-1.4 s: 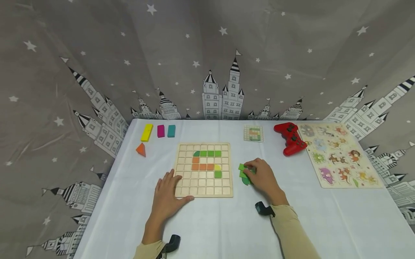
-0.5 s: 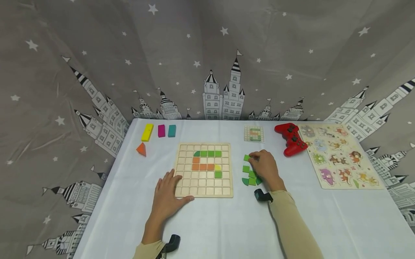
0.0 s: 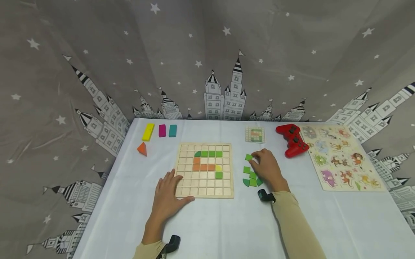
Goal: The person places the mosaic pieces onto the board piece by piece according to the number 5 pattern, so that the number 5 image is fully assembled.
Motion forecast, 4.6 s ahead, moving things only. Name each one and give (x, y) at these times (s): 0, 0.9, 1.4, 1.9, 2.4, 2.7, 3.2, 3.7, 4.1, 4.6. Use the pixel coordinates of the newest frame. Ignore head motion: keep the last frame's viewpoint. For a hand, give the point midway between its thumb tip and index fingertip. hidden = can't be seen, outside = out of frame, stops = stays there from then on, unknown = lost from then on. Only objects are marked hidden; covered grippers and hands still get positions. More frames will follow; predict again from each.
light green square tile: (249, 158) (220, 182) stops
dark green quarter-circle tile: (259, 182) (259, 182) (259, 182) (260, 181) (262, 179) (262, 179) (227, 188) (219, 191) stops
right hand: (243, 159) (214, 183) (214, 183) (250, 182) (255, 179) (254, 179) (220, 188) (211, 191) (211, 190) (240, 182)

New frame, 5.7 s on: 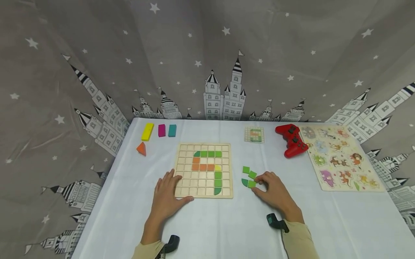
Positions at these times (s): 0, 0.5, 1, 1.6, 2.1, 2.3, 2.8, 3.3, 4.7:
light green square tile: (252, 184) (220, 188) (211, 191) stops
light green square tile: (252, 175) (252, 175) (252, 175) (252, 175) (252, 175) (253, 174) (250, 173) (213, 188) (201, 191)
right hand: (245, 185) (214, 189) (204, 191) (208, 188) (246, 175) (246, 175) (243, 175) (207, 187) (202, 186)

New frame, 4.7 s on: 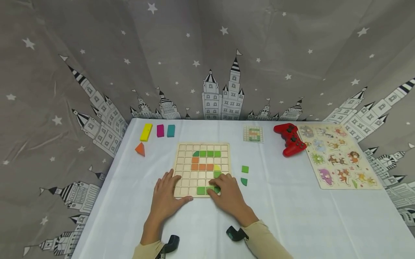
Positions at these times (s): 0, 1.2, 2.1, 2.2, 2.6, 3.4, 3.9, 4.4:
dark green quarter-circle tile: (244, 181) (244, 180) (193, 190) stops
right hand: (202, 186) (237, 182) (187, 190) (186, 189) (186, 190) (202, 181) (188, 190) (183, 192)

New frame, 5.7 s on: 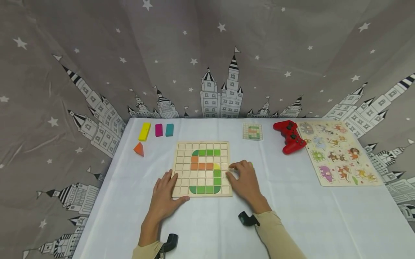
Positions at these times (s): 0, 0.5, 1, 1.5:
light green square tile: (245, 167) (244, 168) (218, 173) (193, 181)
right hand: (220, 170) (238, 168) (212, 173) (187, 181)

